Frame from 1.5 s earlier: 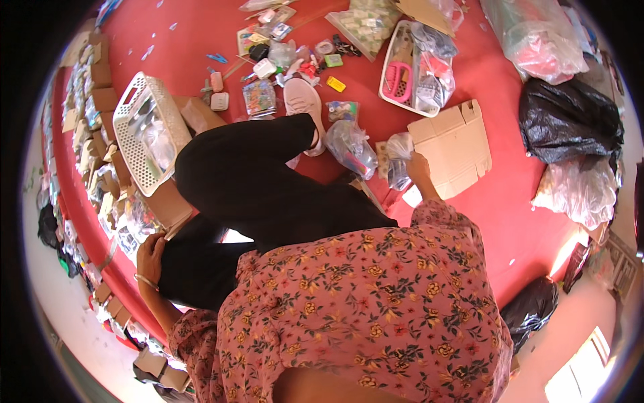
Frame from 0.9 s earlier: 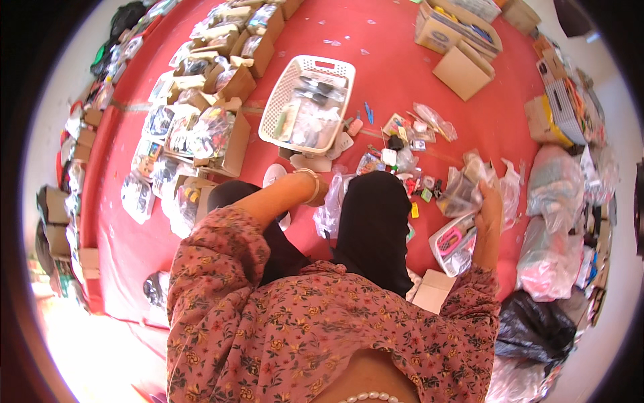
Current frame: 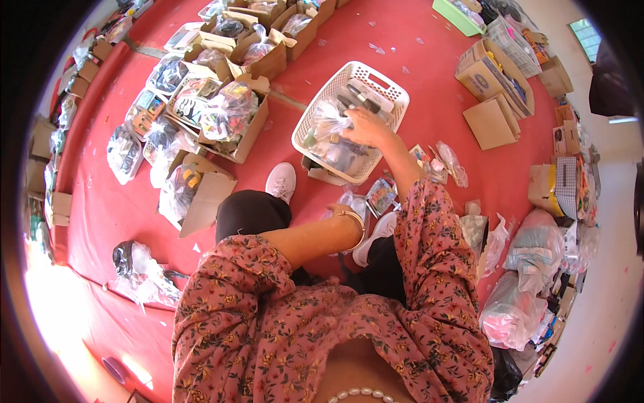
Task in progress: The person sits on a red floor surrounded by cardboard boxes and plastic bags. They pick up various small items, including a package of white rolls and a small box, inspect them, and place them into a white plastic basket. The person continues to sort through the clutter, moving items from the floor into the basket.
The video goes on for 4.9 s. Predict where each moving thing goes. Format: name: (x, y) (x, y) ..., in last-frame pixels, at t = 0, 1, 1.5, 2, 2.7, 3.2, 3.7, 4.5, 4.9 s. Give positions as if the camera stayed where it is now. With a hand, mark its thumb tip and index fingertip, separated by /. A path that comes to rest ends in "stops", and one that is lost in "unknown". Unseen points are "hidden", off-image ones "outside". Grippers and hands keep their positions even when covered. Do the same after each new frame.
clear bag of dark and colourful items: (372, 279) (372, 279) (372, 279) (372, 279) (372, 279) (372, 269) (382, 287) (492, 228) (420, 156)
left hand: (343, 245)/(348, 231) (342, 238)/(342, 233) (342, 243)/(349, 230) (333, 230)/(330, 226) (307, 200)/(309, 196) (299, 195)/(298, 188) (299, 199)/(298, 191) (410, 147)/(411, 153) (413, 148)/(421, 148)
right hand: (346, 131)/(347, 112) (354, 123)/(351, 115) (328, 146)/(339, 114) (343, 125)/(352, 102) (368, 325)/(366, 329) (367, 279)/(377, 278) (389, 292)/(387, 290) (510, 236)/(506, 231) (440, 156)/(428, 160)

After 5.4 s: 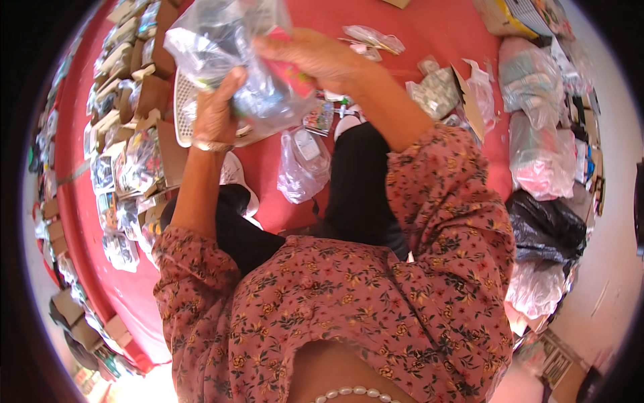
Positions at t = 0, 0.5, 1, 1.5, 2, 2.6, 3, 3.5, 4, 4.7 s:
clear bag of dark and colourful items: (240, 65) (290, 56) (209, 12) (218, 58) (207, 61) (212, 59) (207, 56) stops
left hand: (240, 72)/(239, 58) (280, 69)/(284, 58) (310, 165)/(310, 150) (295, 174)/(288, 161) (288, 177)/(280, 165) (279, 194)/(277, 182) (257, 173)/(252, 171) (243, 172)/(242, 158) (194, 185)/(196, 165) (200, 184)/(196, 172)
right hand: (256, 47)/(260, 62) (298, 60)/(288, 49) (218, 26)/(220, 8) (223, 40)/(228, 27) (213, 64)/(209, 31) (227, 54)/(216, 30) (321, 23)/(316, 18) (397, 238)/(396, 241) (383, 233)/(383, 237) (389, 225)/(386, 227)

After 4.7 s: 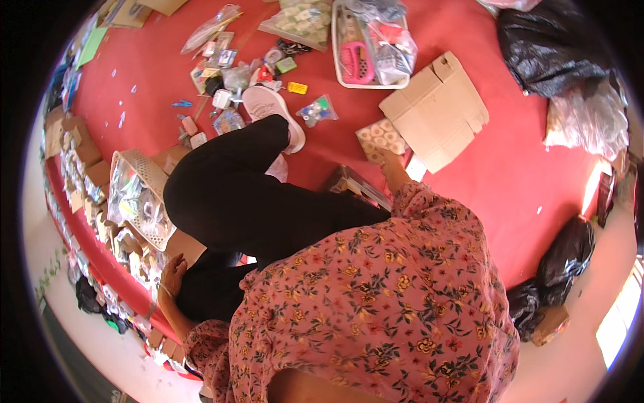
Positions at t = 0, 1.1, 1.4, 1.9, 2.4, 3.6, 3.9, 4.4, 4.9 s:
clear box of white heart-shaped candles: (380, 140) (379, 126) (372, 138) (370, 131) (244, 42) (136, 223) (110, 244) (97, 270) (93, 274)
left hand: (184, 262)/(181, 254) (185, 262)/(183, 255) (183, 260)/(180, 252) (181, 255)/(178, 247) (214, 211)/(213, 202) (219, 219)/(216, 204) (188, 211)/(187, 204) (110, 282)/(96, 264) (111, 286)/(98, 268)
right hand: (384, 150)/(385, 154) (393, 137)/(396, 141) (393, 141)/(413, 140) (408, 137)/(419, 138) (261, 30)/(262, 24) (132, 208)/(132, 201) (103, 236)/(99, 229) (89, 259)/(83, 268) (101, 259)/(87, 273)

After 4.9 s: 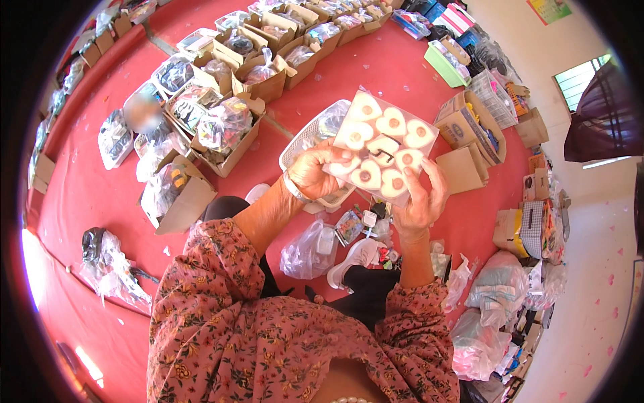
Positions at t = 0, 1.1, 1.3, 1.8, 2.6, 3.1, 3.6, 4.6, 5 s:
clear box of white heart-shaped candles: (382, 147) (388, 145) (390, 149) (384, 165) (380, 172) (376, 156) (381, 149) (386, 150) (389, 153)
left hand: (347, 154)/(366, 137) (353, 168)/(370, 137) (361, 169)/(375, 137) (353, 157)/(366, 135) (362, 171)/(366, 146) (354, 154)/(359, 137) (363, 171)/(367, 137) (366, 182)/(371, 146) unknown
right hand: (391, 180)/(408, 169) (433, 168)/(421, 154) (407, 173)/(405, 159) (417, 175)/(413, 166) (428, 170)/(412, 171) (450, 162)/(412, 157) (405, 172)/(412, 154) (422, 163)/(424, 153) (427, 167)/(427, 161)

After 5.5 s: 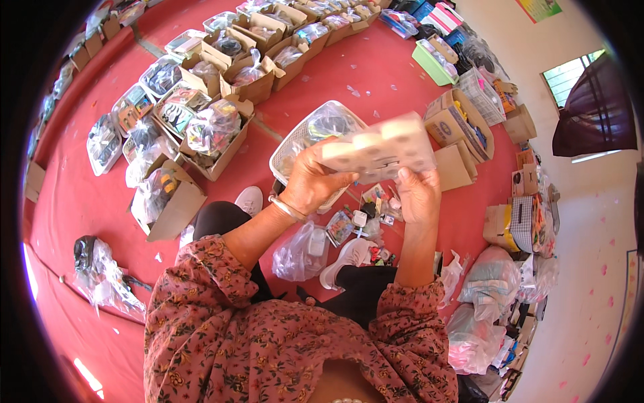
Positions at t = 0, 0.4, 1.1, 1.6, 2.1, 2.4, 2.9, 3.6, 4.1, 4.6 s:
clear box of white heart-shaped candles: (379, 149) (385, 153) (395, 151) (401, 155) (406, 159) (364, 155) (368, 152) (359, 131) (385, 188) (379, 190)
left hand: (359, 177)/(363, 150) (362, 176)/(362, 150) (343, 148)/(361, 146) (348, 157)/(364, 154) (356, 160)/(369, 156) (310, 118)/(362, 133) (331, 162)/(354, 137) (342, 160)/(348, 133) (352, 182)/(369, 166) (362, 194)/(372, 173)
right hand: (403, 170)/(405, 151) (401, 168)/(401, 150) (426, 166)/(429, 152) (436, 173)/(442, 152) (439, 174)/(448, 155) (396, 176)/(396, 166) (393, 189)/(398, 169) (390, 158)/(377, 149) (423, 172)/(411, 167) (416, 171)/(408, 176)

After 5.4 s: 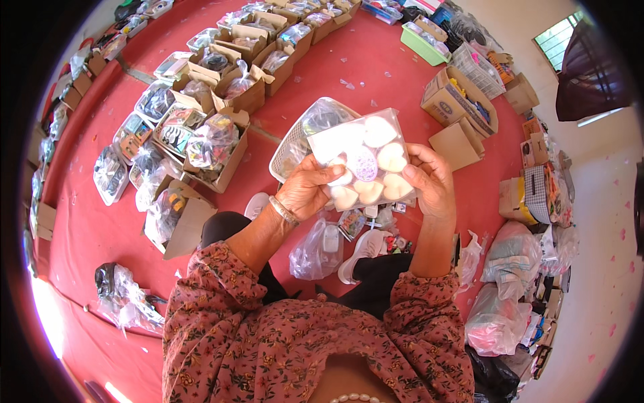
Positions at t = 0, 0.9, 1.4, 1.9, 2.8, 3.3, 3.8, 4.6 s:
clear box of white heart-shaped candles: (361, 160) (360, 165) (375, 149) (361, 150) (359, 153) (349, 140) (372, 182) (378, 146)
left hand: (340, 166)/(345, 147) (345, 165)/(358, 150) (335, 157)/(353, 138) (344, 161)/(350, 144) (348, 166)/(349, 143) (325, 140)/(338, 133) (353, 174)/(373, 188) (320, 142)/(366, 150)
right hand: (406, 165)/(397, 150) (388, 181)/(393, 166) (410, 144)/(398, 142) (391, 148)/(372, 147) (381, 150)/(364, 151) (396, 142)/(385, 136) (395, 180)/(394, 155) (394, 157)/(404, 146)

